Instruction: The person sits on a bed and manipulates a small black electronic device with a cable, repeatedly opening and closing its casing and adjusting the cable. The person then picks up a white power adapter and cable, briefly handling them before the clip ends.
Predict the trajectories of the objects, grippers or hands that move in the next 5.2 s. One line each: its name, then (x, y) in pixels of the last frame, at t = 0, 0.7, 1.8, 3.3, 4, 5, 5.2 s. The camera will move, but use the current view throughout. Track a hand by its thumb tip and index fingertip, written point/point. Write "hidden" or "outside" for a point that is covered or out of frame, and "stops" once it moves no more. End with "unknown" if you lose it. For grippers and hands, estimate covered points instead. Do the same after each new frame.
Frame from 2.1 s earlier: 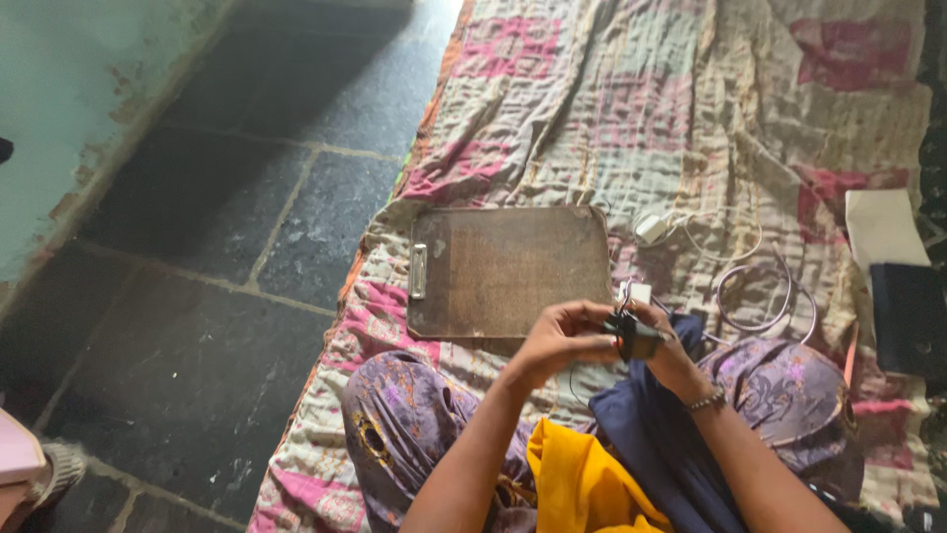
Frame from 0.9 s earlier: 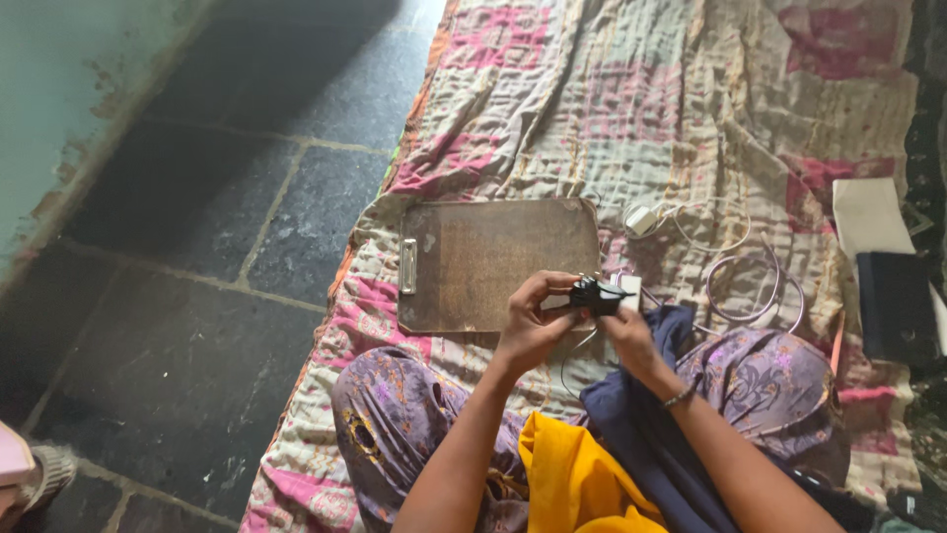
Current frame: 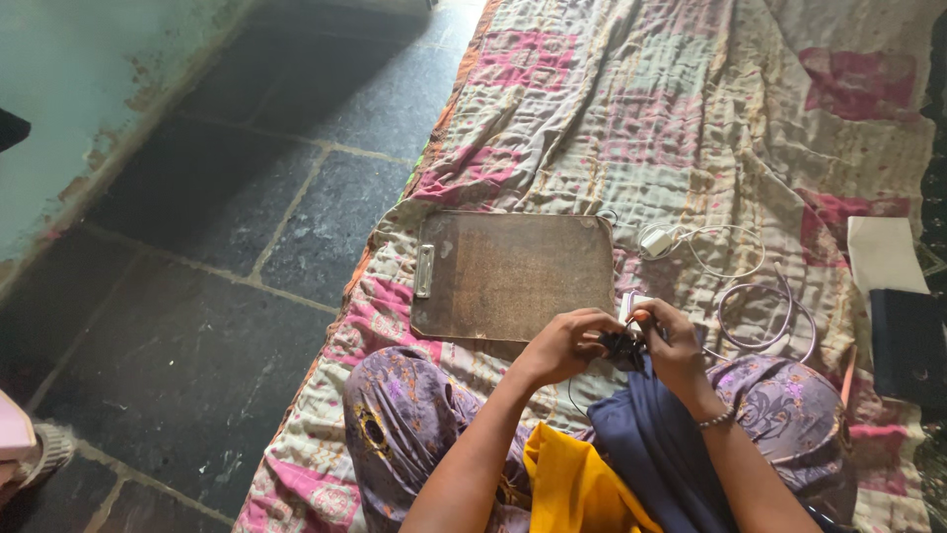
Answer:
black charger with cable: (623, 346) (622, 335) (625, 336) (608, 304) (602, 312) (600, 322) (603, 321)
left hand: (603, 353)/(626, 331) (601, 345)/(622, 317) (600, 350)/(627, 314) (587, 307)/(589, 277) (583, 310)/(590, 286) (592, 318)/(594, 292) (600, 326)/(597, 289)
right hand: (641, 316)/(635, 310) (637, 310)/(627, 312) (650, 309)/(639, 313) (633, 319)/(627, 292) (625, 319)/(620, 299) (631, 309)/(623, 301) (637, 304)/(632, 298)

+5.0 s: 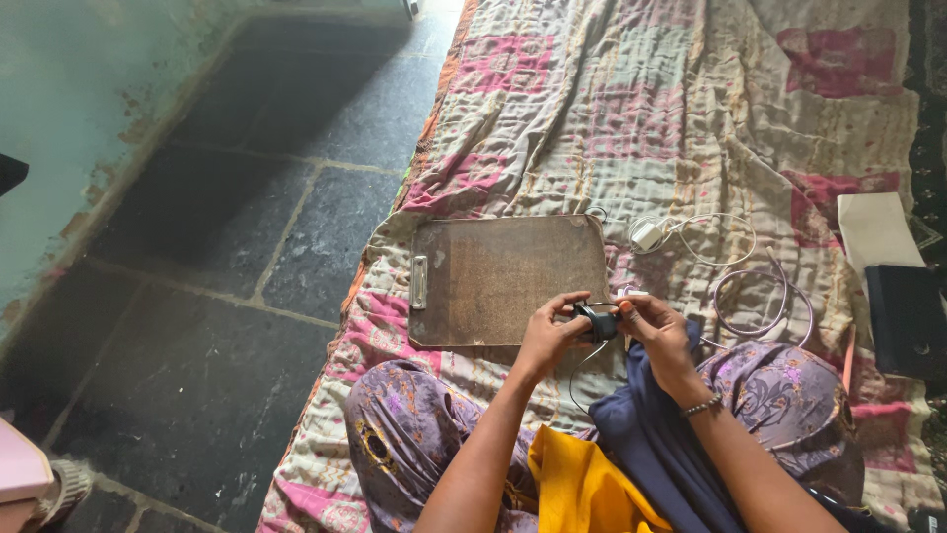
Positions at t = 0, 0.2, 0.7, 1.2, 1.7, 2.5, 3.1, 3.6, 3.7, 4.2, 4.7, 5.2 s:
black charger with cable: (596, 323) (598, 321) (598, 310) (599, 304) (578, 296) (445, 243) (442, 249) (454, 246) stops
left hand: (589, 319)/(590, 293) (596, 326)/(592, 290) (593, 323)/(585, 284) (594, 322)/(582, 280) (577, 311)/(551, 271) (444, 247)/(429, 251) (456, 268)/(426, 263) (498, 321)/(472, 307) (509, 326)/(482, 310) (547, 348)/(524, 323) (545, 352)/(531, 328) (548, 338)/(536, 315)
right hand: (628, 307)/(620, 300) (633, 303)/(628, 296) (648, 299)/(636, 296) (642, 297)/(632, 291) (680, 284)/(657, 281) (639, 291)/(625, 290) (661, 287)/(651, 281) (674, 295)/(672, 287) (663, 306)/(670, 292) (647, 343)/(668, 301) (622, 333)/(659, 281) (604, 327)/(631, 270)

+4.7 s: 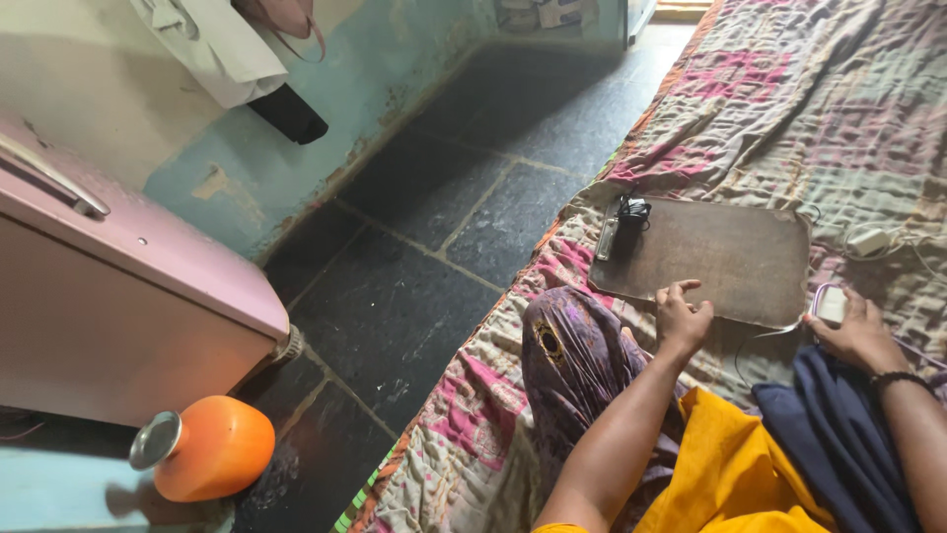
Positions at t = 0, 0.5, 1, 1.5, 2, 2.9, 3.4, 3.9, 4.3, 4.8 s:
white charger with white cable: (869, 241) (834, 224) (801, 208) (799, 247) (854, 252) (763, 277) (885, 235) (751, 303) (792, 274) outside
left hand: (708, 304)/(696, 284) (710, 298)/(701, 276) (705, 288)/(699, 267) (721, 294)/(719, 275) (736, 296)/(731, 278) (745, 266)/(743, 264) (737, 296)/(714, 296) (753, 278)/(752, 272) (710, 270)/(694, 255) (723, 312)/(733, 281)
right hand: (793, 309)/(847, 268) (770, 310)/(812, 259) (786, 225)/(813, 195) (789, 259)/(815, 230) (840, 257)/(866, 243) (769, 287)/(770, 264) (913, 235)/(880, 228) (745, 306)/(740, 276) (800, 274)/(806, 256) outside

